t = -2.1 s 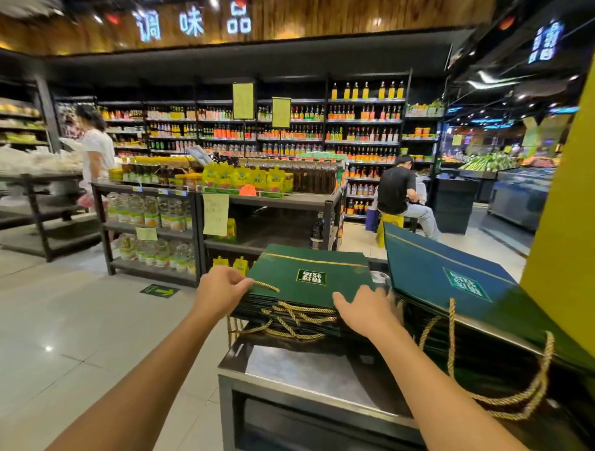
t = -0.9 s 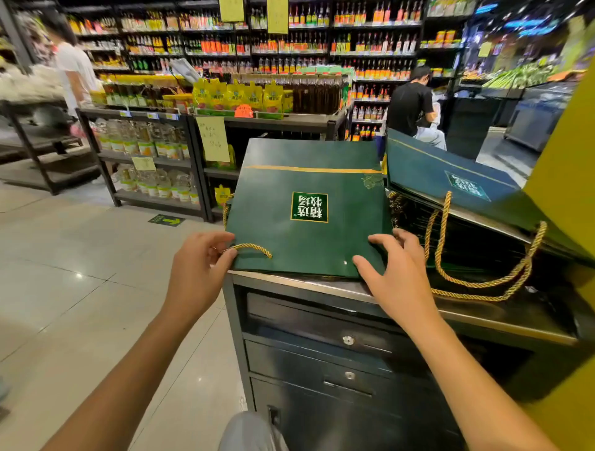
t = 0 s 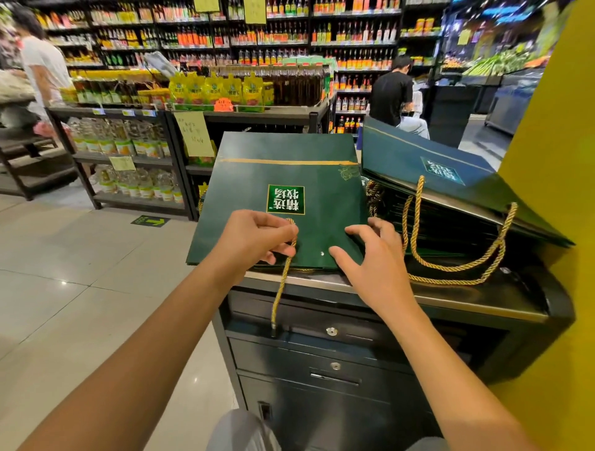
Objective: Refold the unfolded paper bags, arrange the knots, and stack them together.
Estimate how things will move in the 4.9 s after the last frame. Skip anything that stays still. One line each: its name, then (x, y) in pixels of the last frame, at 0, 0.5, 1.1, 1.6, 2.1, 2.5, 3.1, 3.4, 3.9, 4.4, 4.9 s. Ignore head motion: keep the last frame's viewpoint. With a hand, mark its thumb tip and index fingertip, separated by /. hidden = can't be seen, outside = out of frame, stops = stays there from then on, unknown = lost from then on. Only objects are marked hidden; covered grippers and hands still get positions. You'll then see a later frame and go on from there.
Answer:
left hand: (294, 231)/(291, 231) (316, 232)/(311, 223) (322, 235)/(309, 226) (317, 234)/(308, 226) (311, 253)/(314, 239) (310, 262)/(312, 238) (309, 243)/(303, 242) (314, 238)/(300, 240) (327, 250)/(318, 247) (317, 261)/(312, 263) (241, 228)/(233, 222)
right hand: (333, 248)/(346, 230) (332, 252)/(335, 245) (298, 277)/(332, 289) (319, 272)/(328, 281) (330, 243)/(331, 241) (328, 243)/(327, 242) (338, 254)/(322, 240) (337, 249)/(324, 235) (336, 243)/(326, 231) (340, 245)/(329, 232) (340, 251)/(329, 236)

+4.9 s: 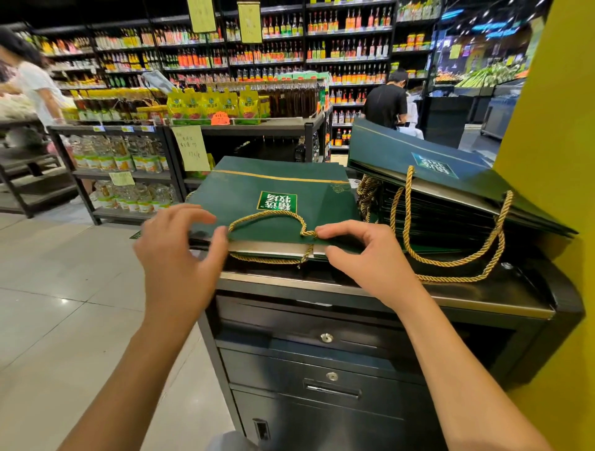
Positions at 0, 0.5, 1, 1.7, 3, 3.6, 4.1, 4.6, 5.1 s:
green paper gift bag with gold rope handles: (274, 200) (268, 199) (272, 187) (253, 83) (242, 218) stops
left hand: (223, 225)/(215, 220) (196, 238)/(196, 228) (188, 193)/(194, 188) (221, 203)/(239, 198) (194, 224)/(191, 204) (285, 247)/(284, 249) (236, 198)/(242, 203) (191, 279)/(218, 270) (200, 252)/(208, 257)
right hand: (329, 249)/(318, 233) (289, 253)/(305, 214) (289, 215)/(261, 175) (306, 128)/(281, 126) (301, 240)/(292, 217) stops

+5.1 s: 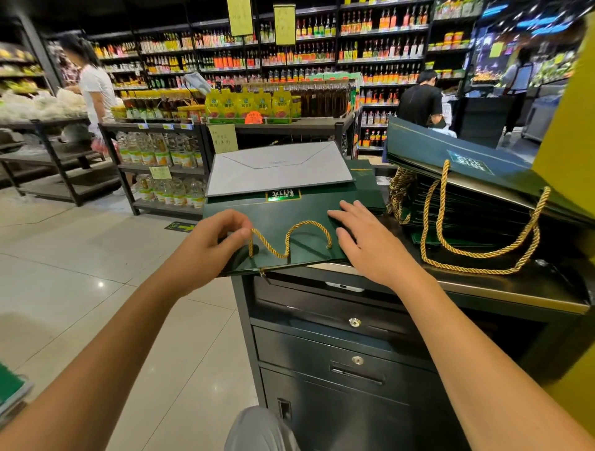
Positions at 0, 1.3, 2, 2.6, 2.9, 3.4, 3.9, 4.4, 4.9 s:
green paper gift bag with gold rope handles: (283, 206) (276, 207) (304, 88) (263, 176) (264, 195) (283, 199) (278, 199) (282, 201) (283, 202)
left hand: (249, 231)/(256, 236) (208, 210)/(202, 200) (256, 204)/(256, 208) (193, 215)/(196, 196) (189, 222)/(191, 205) (214, 208)/(218, 206) (306, 207)/(308, 208) (327, 217)/(329, 219) (275, 210)/(285, 209)
right hand: (340, 227)/(330, 208) (288, 248)/(282, 192) (348, 134)/(334, 133) (302, 235)/(299, 235) (355, 244)/(344, 248) (344, 229)/(335, 208) stops

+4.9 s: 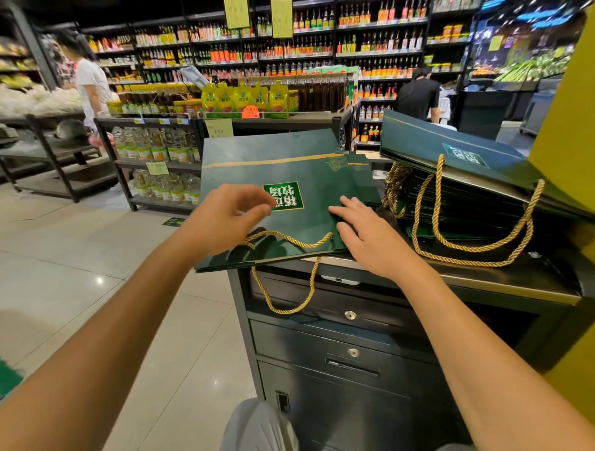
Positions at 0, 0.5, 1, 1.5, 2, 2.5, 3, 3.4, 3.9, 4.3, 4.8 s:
green paper gift bag with gold rope handles: (277, 197) (276, 199) (275, 198) (275, 198) (279, 200) (247, 165) (336, 85) (463, 119) (459, 148) (451, 164) (448, 172)
left hand: (268, 205)/(278, 203) (247, 252)/(258, 242) (228, 188)/(236, 197) (224, 201)/(235, 213) (225, 227)/(213, 200) (158, 192)/(152, 160) (272, 92)/(245, 66) (420, 109)/(379, 95) (431, 136)/(405, 127) (464, 169)/(455, 150) (453, 172)/(452, 158)
right hand: (340, 222)/(330, 205) (339, 223)/(329, 204) (339, 223)/(329, 205) (339, 223)/(330, 204) (341, 221)/(350, 194) (316, 179)/(328, 139) (400, 90)/(423, 63) (520, 135)/(547, 125) (501, 141)/(512, 131) (469, 165)/(486, 152) (463, 173)/(480, 160)

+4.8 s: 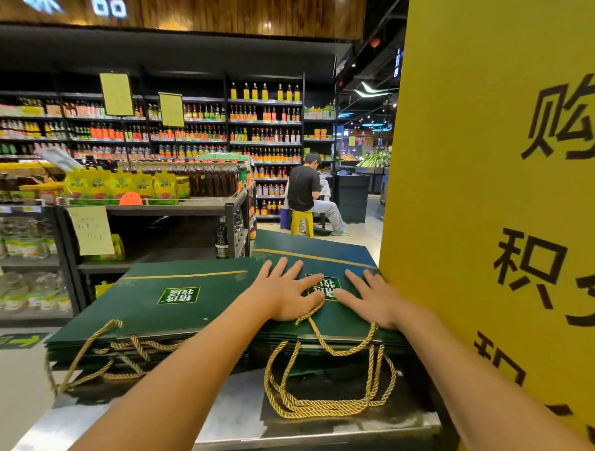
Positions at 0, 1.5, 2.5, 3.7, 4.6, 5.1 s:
green paper gift bag with gold rope handles: (321, 286) (331, 274) stops
green paper gift bag with gold rope handles: (177, 296) (186, 294) (156, 300) (178, 325) (169, 334) (176, 342)
left hand: (323, 291)/(322, 272) (82, 320)/(65, 351) outside outside (171, 355)/(191, 355) outside/(204, 399)
right hand: (332, 289)/(346, 269) (193, 312)/(236, 299) (223, 352)/(227, 321) (224, 385)/(238, 354) (203, 430)/(206, 416) (232, 394)/(228, 394)

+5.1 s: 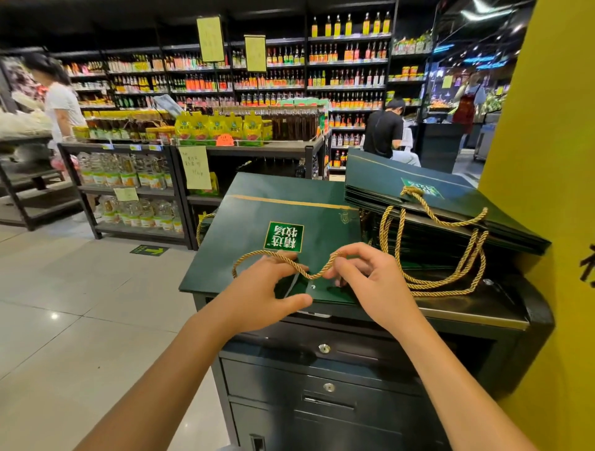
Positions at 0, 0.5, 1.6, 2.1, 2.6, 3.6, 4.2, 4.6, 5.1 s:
green paper gift bag with gold rope handles: (282, 235) (279, 247) (280, 248) (283, 248) (285, 246) (282, 245) (279, 242) (281, 208) (305, 145)
left hand: (314, 293)/(312, 264) (322, 315)/(314, 279) (319, 281)/(294, 298) (311, 276)/(294, 288) (319, 289)/(308, 284) (289, 321)/(287, 285) (260, 307)/(262, 292) (211, 244)/(170, 185) (273, 239)/(270, 227)
right hand: (336, 261)/(332, 261) (326, 276)/(327, 269) (331, 276)/(319, 262) (329, 286)/(320, 262) (331, 280)/(323, 263) (331, 293)/(323, 271) (264, 304)/(263, 257) (301, 238)/(274, 192) (346, 178)/(338, 155)

